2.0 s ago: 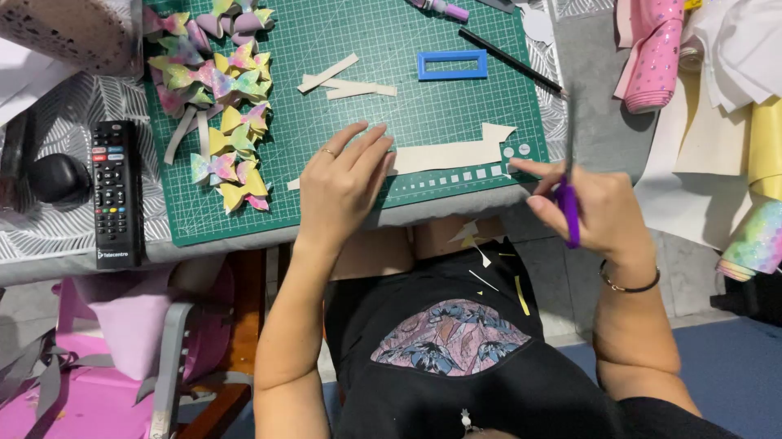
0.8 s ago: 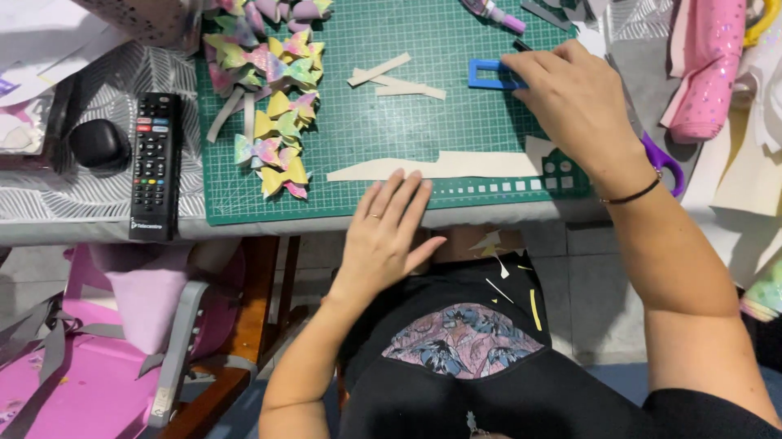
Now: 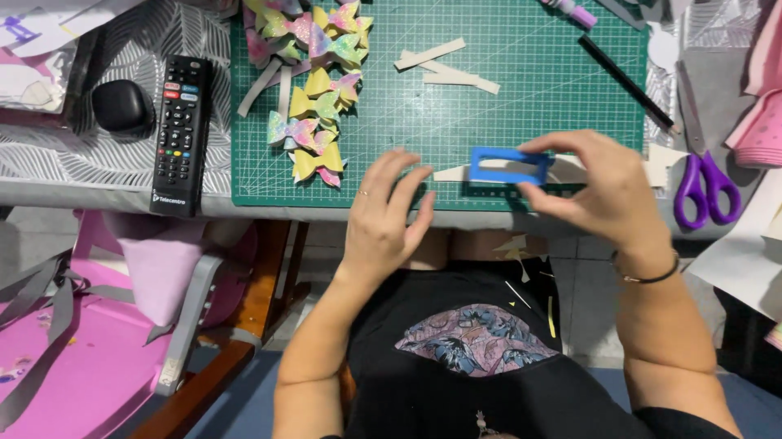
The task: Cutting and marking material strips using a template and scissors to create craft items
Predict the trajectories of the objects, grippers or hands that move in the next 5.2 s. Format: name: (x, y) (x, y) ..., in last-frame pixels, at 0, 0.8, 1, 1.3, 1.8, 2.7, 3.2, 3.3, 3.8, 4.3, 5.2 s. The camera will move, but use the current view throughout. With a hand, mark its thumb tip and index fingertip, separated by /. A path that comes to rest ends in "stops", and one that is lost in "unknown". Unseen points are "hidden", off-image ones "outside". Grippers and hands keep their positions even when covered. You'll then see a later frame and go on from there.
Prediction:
blue rectangular template: (508, 166) (458, 152) (458, 146) (461, 144) (466, 145) (467, 144) (470, 151) (471, 149) (471, 154) (470, 156) (465, 159)
black pencil: (628, 84) (628, 84) (628, 84) (628, 84) (628, 84) (628, 84) (628, 84) (628, 84) (623, 77) (589, 165) (519, 180)
long cream material strip: (560, 169) (564, 151) stops
left hand: (431, 189)/(427, 171) (449, 179)/(438, 145) (448, 175)/(436, 146) (452, 172)/(439, 145) (456, 173)/(443, 149) (457, 169)/(445, 149) (470, 173)/(462, 152) (471, 174)/(463, 154) (472, 176)/(462, 159) stops
right hand: (520, 186)/(533, 147) (477, 181)/(489, 151) (476, 185)/(491, 147) (475, 183)/(495, 147) (481, 183)/(503, 146) (483, 184)/(507, 147) (486, 188)/(512, 152) (485, 186)/(502, 155) (630, 76)/(645, 82) (553, 164)/(586, 162) (481, 179)/(497, 194)

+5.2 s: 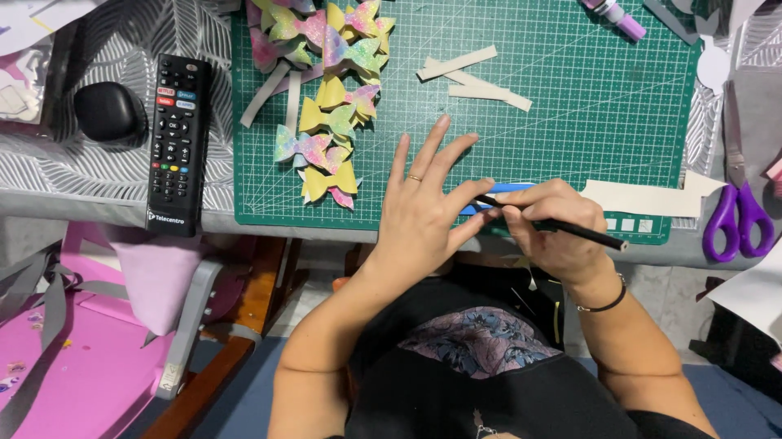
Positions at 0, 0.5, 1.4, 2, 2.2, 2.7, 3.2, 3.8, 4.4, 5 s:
blue rectangular template: (496, 199) (499, 200) (500, 199) (501, 199) (502, 203) (514, 214) (561, 204) (559, 198) stops
black pencil: (552, 222) (567, 212) (582, 208) (651, 209) (643, 214) (615, 211) (657, 204) (651, 196) stops
left hand: (491, 209)/(485, 189) (494, 208)/(486, 188) (500, 209)/(487, 189) (499, 210)/(489, 189) (500, 217)/(490, 188) (513, 230)/(500, 195) (556, 227)/(550, 180) (540, 213)/(531, 182) (536, 215)/(528, 184) (544, 212)/(541, 183)
right hand: (507, 211)/(522, 226) (520, 205)/(536, 219) (534, 207)/(553, 209) (598, 193)/(632, 199) (626, 207)/(625, 188) (540, 242)/(552, 195) (582, 227)/(614, 186) (576, 222)/(615, 179) stops

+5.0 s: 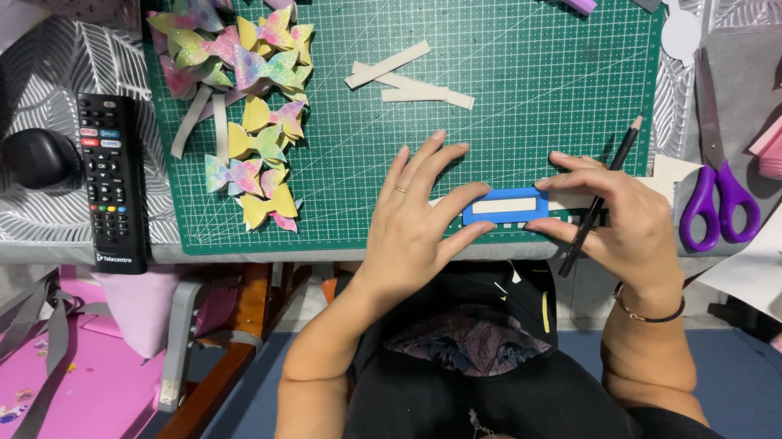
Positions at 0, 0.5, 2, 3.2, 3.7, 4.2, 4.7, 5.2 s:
blue rectangular template: (505, 206) (506, 207) (501, 208) (502, 210) (502, 211) (504, 208) (628, 173) (574, 204)
black pencil: (601, 196) (664, 204) (574, 232) (575, 221) (609, 215) (577, 202) (712, 193) (653, 211)
left hand: (490, 223)/(484, 191) (494, 222)/(486, 198) (491, 221)/(482, 199) (488, 221)/(480, 200) (492, 223)/(482, 202) (496, 229)/(486, 197) (443, 242)/(444, 228) (422, 232)/(435, 227)
right hand: (530, 226)/(562, 177) (657, 222)/(627, 178) (514, 219)/(539, 220) (507, 223)/(527, 224) (548, 201)/(567, 200) (516, 223)/(520, 185) (635, 194)/(671, 159) (583, 223)/(619, 191)

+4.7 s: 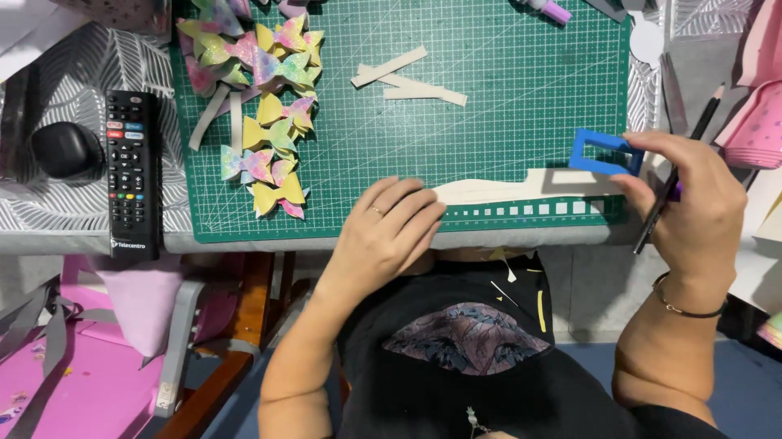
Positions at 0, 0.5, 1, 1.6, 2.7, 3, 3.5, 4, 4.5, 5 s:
blue rectangular template: (606, 155) (560, 186) (594, 181) (501, 195) stops
black pencil: (679, 168) (630, 188) (671, 188) (566, 191) (563, 190) (565, 190) (582, 201) (568, 212) (554, 211) (559, 189)
long cream material strip: (540, 184) (538, 191) (495, 190) stops
left hand: (441, 220)/(441, 206) (422, 209)/(433, 204) (360, 205)/(380, 208) (481, 218)/(478, 173) (479, 206)/(474, 174) (490, 205)/(480, 180) (492, 202)/(483, 183) stops
right hand: (613, 174)/(642, 140) (569, 205)/(598, 171) (601, 202)/(644, 170) (513, 211)/(539, 175) (510, 209)/(534, 172) (511, 221)/(525, 175) (523, 199)/(558, 192) (507, 198)/(535, 195) (495, 199)/(514, 198) (502, 191)/(527, 190)

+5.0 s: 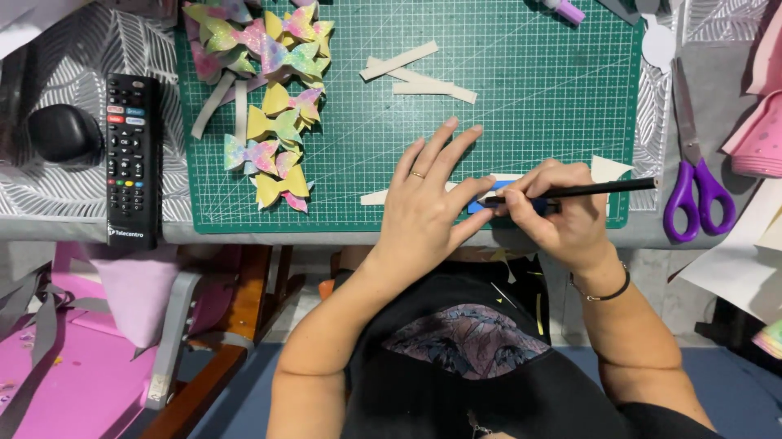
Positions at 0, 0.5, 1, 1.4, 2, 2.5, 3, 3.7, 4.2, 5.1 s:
blue rectangular template: (506, 198) (509, 195) (511, 195) (560, 204) (567, 192) stops
black pencil: (569, 191) (600, 193) (665, 193) (650, 206) (656, 191) (656, 191) (655, 192) (654, 193) (711, 211) (672, 223)
left hand: (495, 206)/(488, 187) (500, 206)/(488, 188) (502, 208)/(492, 186) (552, 217)/(541, 186) (563, 205)/(550, 174) (556, 206)/(548, 173) (557, 205)/(547, 172) (556, 204)/(549, 176) (554, 204)/(547, 179) (552, 205)/(542, 183)
right hand: (510, 192)/(536, 191) (552, 186)/(563, 188) (643, 183)/(659, 164) (574, 222)/(588, 176) (585, 208)/(590, 170) (584, 210)/(590, 170) (583, 208)/(591, 170) (583, 209)/(588, 171) (699, 212)/(668, 187) (607, 185)/(633, 199)

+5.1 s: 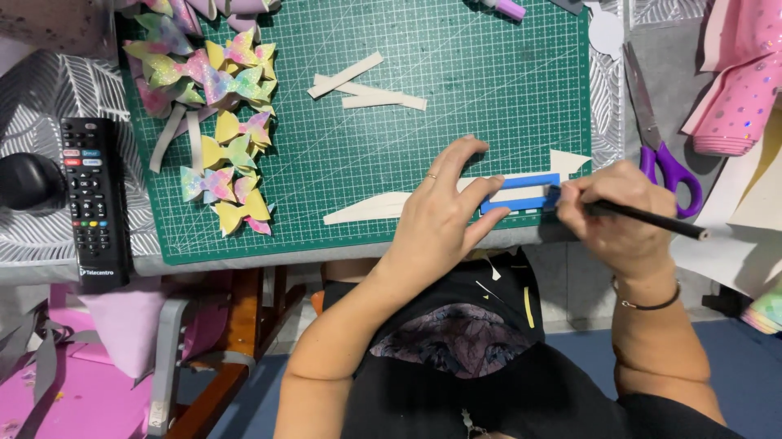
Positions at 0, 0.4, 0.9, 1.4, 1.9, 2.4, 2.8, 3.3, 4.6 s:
blue rectangular template: (519, 194) (512, 195) (516, 196) (521, 195) (521, 195) (557, 190) stops
black pencil: (632, 213) (571, 205) (586, 181) (611, 191) (643, 219) (642, 178) (637, 179) (636, 180) (670, 212)
left hand: (508, 207)/(495, 186) (499, 207)/(496, 183) (503, 208)/(497, 183) (508, 209)/(496, 188) (510, 210)/(497, 185) (544, 207)/(534, 175) (546, 202)/(535, 172) (543, 202)/(534, 172) (539, 206)/(532, 182)
right hand: (566, 179)/(591, 192) (508, 188)/(528, 197) (511, 188)/(539, 190) (553, 183)/(566, 187) (610, 173)/(582, 169) (576, 209)/(585, 166) (575, 207)/(582, 166) (575, 204)/(582, 165) (600, 184)/(624, 192)

